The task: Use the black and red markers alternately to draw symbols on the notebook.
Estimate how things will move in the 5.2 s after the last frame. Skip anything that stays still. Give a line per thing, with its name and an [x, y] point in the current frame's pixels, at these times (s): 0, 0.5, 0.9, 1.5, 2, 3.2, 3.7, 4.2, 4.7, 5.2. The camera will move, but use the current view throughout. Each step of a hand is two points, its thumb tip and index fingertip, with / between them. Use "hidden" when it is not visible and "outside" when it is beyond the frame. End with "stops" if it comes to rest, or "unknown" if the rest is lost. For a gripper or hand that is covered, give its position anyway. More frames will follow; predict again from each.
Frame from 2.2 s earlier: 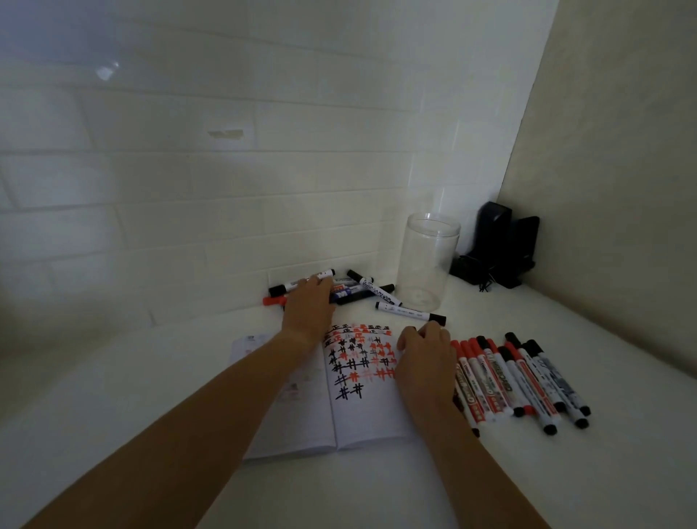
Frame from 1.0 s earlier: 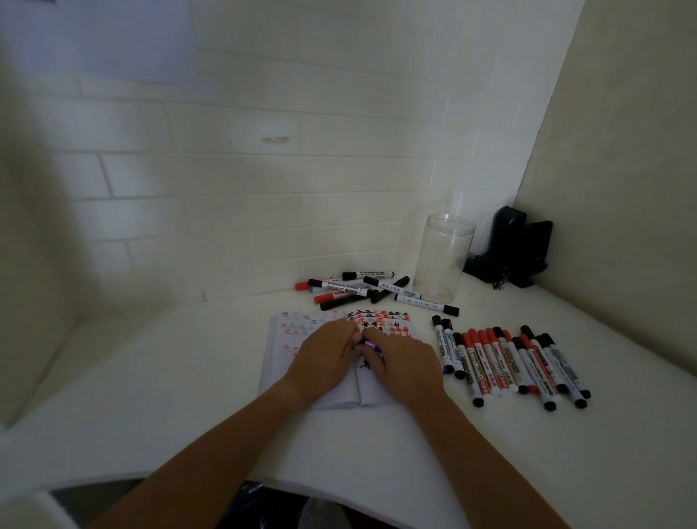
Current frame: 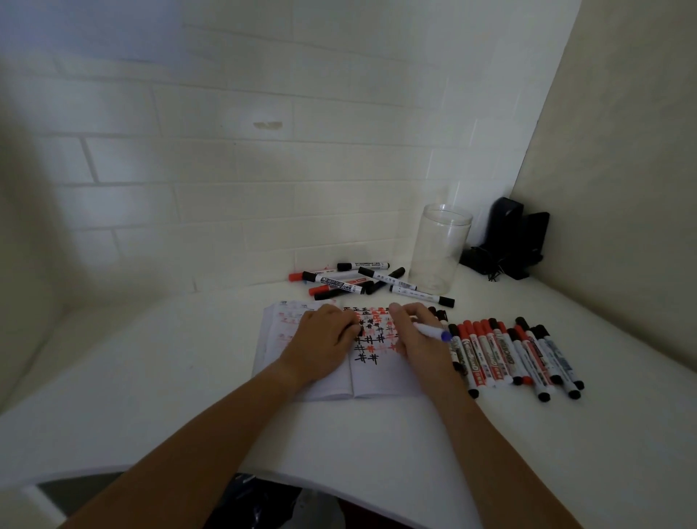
blue and white marker with black cap: [428, 330] [426, 322] [423, 319] [429, 321] [423, 318] [380, 321] [355, 330] [362, 336] [424, 324] outside
left hand: [356, 322]/[354, 332] [358, 324]/[355, 334] [357, 322]/[353, 334] [359, 327]/[360, 332] [360, 331]/[364, 329] [354, 317]/[357, 325] [357, 330]/[360, 326] [344, 328]/[345, 309] [389, 331]/[392, 326] outside
right hand: [394, 309]/[395, 317] [392, 331]/[400, 342] [394, 334]/[404, 342] [395, 330]/[406, 340] [390, 334]/[404, 341] [400, 303]/[405, 303] [367, 325]/[363, 332] [358, 341]/[354, 332] [426, 337]/[429, 331] outside

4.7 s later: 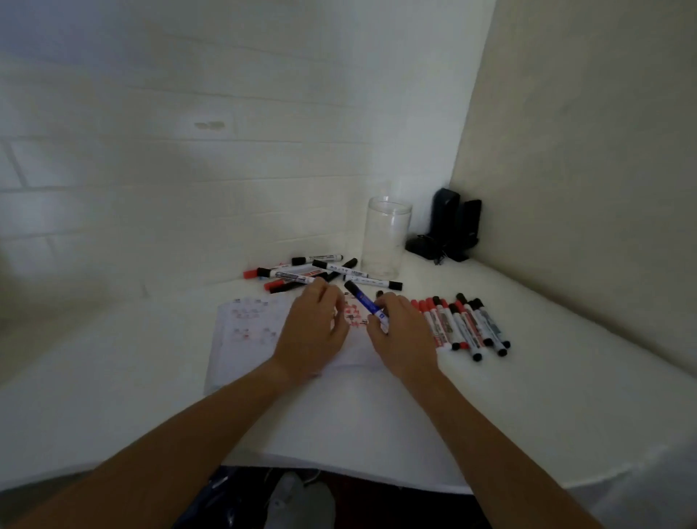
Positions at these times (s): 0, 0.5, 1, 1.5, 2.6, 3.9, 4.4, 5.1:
blue and white marker with black cap: [370, 304] [694, 445] outside hidden hidden hidden hidden hidden
all-black marker: [291, 286] [291, 286] [291, 286] [291, 286] [291, 286] [322, 318] [323, 318] [341, 302]
left hand: [339, 313]/[340, 308] [607, 428]/[626, 418] [627, 437]/[646, 434] [608, 419]/[634, 430] [274, 287]/[279, 277] [316, 295]/[301, 322] [296, 290]/[289, 312] [323, 314]/[310, 308]
right hand: [373, 316]/[375, 310] outside outside [684, 491]/[682, 483] [338, 305]/[336, 310] [313, 318]/[313, 310] [315, 313]/[335, 328] [344, 301]/[347, 291]

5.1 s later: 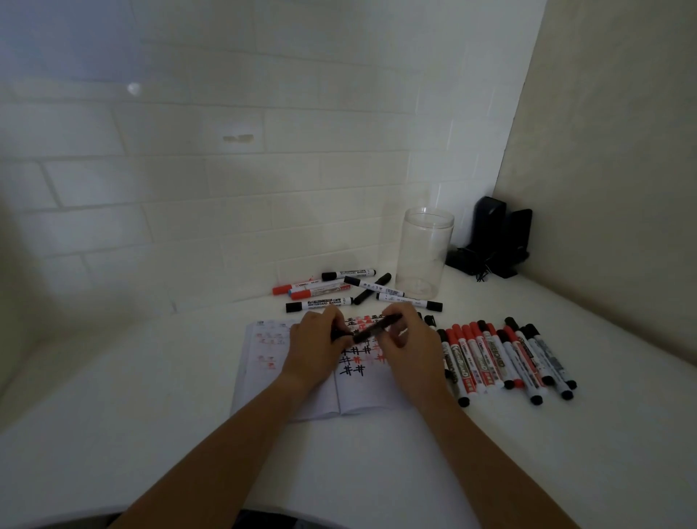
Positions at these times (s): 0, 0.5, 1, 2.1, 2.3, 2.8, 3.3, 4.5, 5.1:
all-black marker: [376, 328] [407, 336] [401, 338] [404, 338] [397, 337] [408, 331] [391, 330] [359, 337] [433, 320]
left hand: [355, 338]/[341, 332] [360, 340]/[342, 332] [359, 340]/[342, 330] [360, 339]/[342, 332] [361, 336]/[346, 331] [350, 332]/[360, 325] [357, 334]/[369, 322] [345, 326]/[347, 318] [341, 334]/[351, 337]
right hand: [379, 327]/[382, 316] [375, 332]/[383, 344] [375, 343]/[388, 353] [380, 337]/[393, 351] [374, 343]/[389, 356] [386, 317]/[384, 325] [379, 317]/[376, 324] [371, 328]/[368, 333] [421, 339]/[422, 328]

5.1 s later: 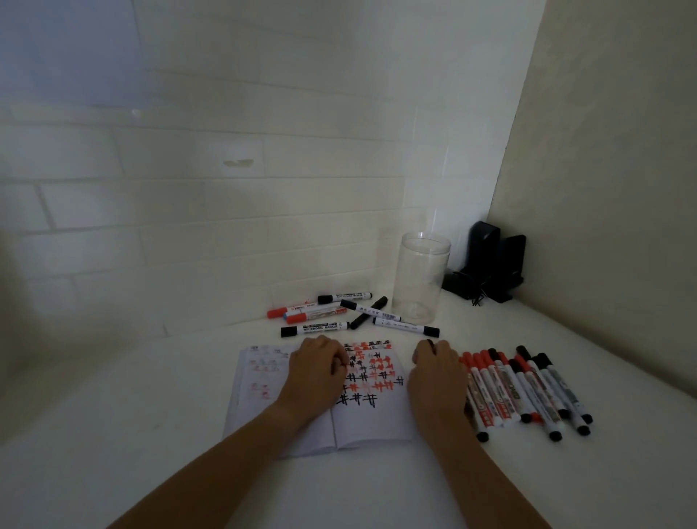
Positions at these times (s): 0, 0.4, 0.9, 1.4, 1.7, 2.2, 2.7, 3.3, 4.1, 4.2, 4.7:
all-black marker: [431, 348] [434, 382] stops
white marker with black cap: [317, 328] [319, 328] [349, 332] [352, 354] [352, 360] [357, 354] [397, 348] [424, 366] [413, 364] [407, 364] [415, 362]
left hand: [337, 360]/[347, 364] [302, 331]/[309, 319] [321, 329]/[333, 332] [348, 347]/[353, 360] [352, 352]/[348, 372] [341, 345]/[341, 362] [361, 378]/[342, 361] stops
right hand: [419, 367]/[419, 354] [378, 360]/[376, 362] [373, 359]/[374, 330] [358, 369]/[359, 362] [353, 372]/[355, 366] [367, 355]/[371, 356] [398, 350]/[389, 330] [380, 352]/[397, 368] [384, 372]/[405, 382] [381, 374]/[401, 384] [385, 370]/[406, 381]

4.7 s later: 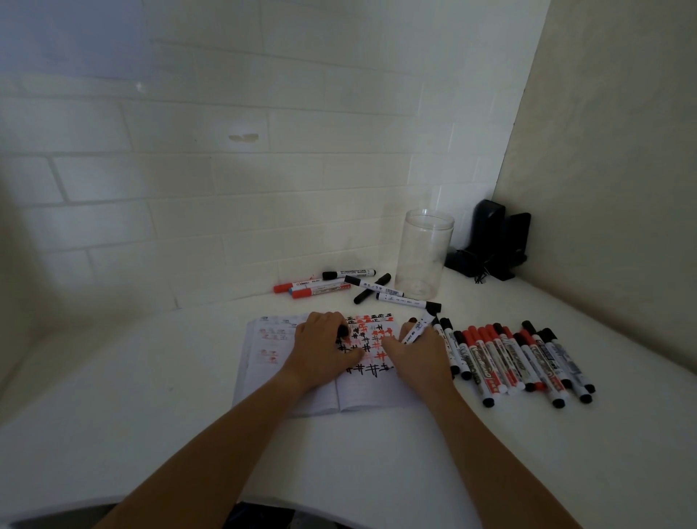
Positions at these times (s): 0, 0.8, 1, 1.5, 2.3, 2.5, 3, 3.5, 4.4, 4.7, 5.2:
white marker with black cap: [416, 332] [412, 332] [416, 329] [388, 334] [355, 336] [355, 336] [359, 347] [435, 322] [437, 348] stops
white marker with black cap and black end: [408, 301] [408, 301] [408, 301] [408, 301] [408, 301] [408, 301] [408, 301] [408, 301] [408, 301] [407, 304] [370, 308]
left hand: [364, 348]/[347, 334] [356, 337]/[363, 330] [356, 338]/[364, 329] [366, 336]/[369, 332] [359, 342]/[356, 339] [358, 339]/[353, 338] [344, 340]/[355, 318] [344, 339]/[355, 339] [383, 302]/[394, 292] [389, 304]/[389, 301] [367, 307]/[361, 292]
right hand: [387, 340]/[407, 350] [378, 320]/[384, 327] [389, 318]/[387, 331] [375, 317]/[374, 329] [365, 335]/[364, 346] [364, 335]/[363, 347] [352, 346]/[351, 339] [418, 341]/[419, 322] [393, 345]/[396, 338] [392, 348]/[395, 339] [369, 328]/[374, 310]

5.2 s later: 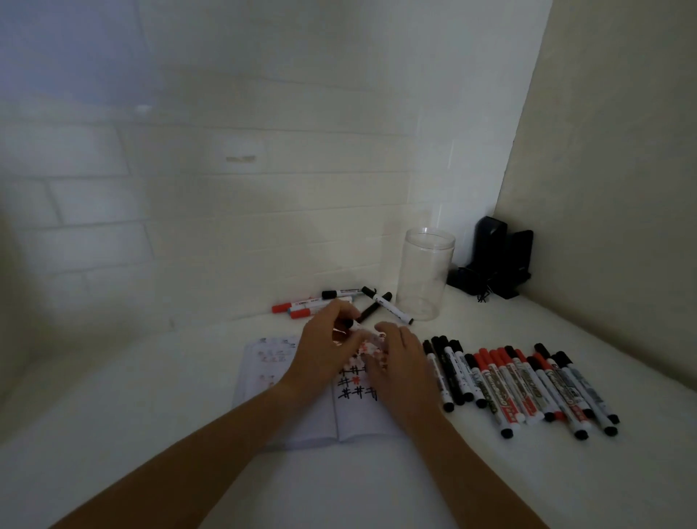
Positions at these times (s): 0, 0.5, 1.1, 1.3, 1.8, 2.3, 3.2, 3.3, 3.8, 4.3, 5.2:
white marker with black cap and black end: [368, 334] [371, 349] [348, 357] [352, 358] [352, 362] [385, 343] [393, 341] [400, 338] [403, 349] stops
open notebook: [334, 392] [334, 392] [334, 392] [334, 392] [334, 392] [334, 392] [308, 380] stops
left hand: [366, 331]/[359, 315] [342, 353]/[339, 356] [351, 353]/[348, 364] [350, 357]/[347, 366] [346, 354]/[344, 367] [346, 361]/[336, 348] [323, 353]/[311, 344] [335, 357]/[321, 347] [341, 363]/[319, 344] stops
right hand: [368, 352]/[373, 332] [372, 348]/[370, 345] [355, 362]/[352, 360] [348, 369]/[348, 357] [345, 368]/[351, 363] [387, 347]/[376, 321] [386, 334]/[386, 334] [390, 333]/[381, 340] [377, 350]/[378, 360] [383, 357]/[390, 372] [382, 358]/[392, 373]

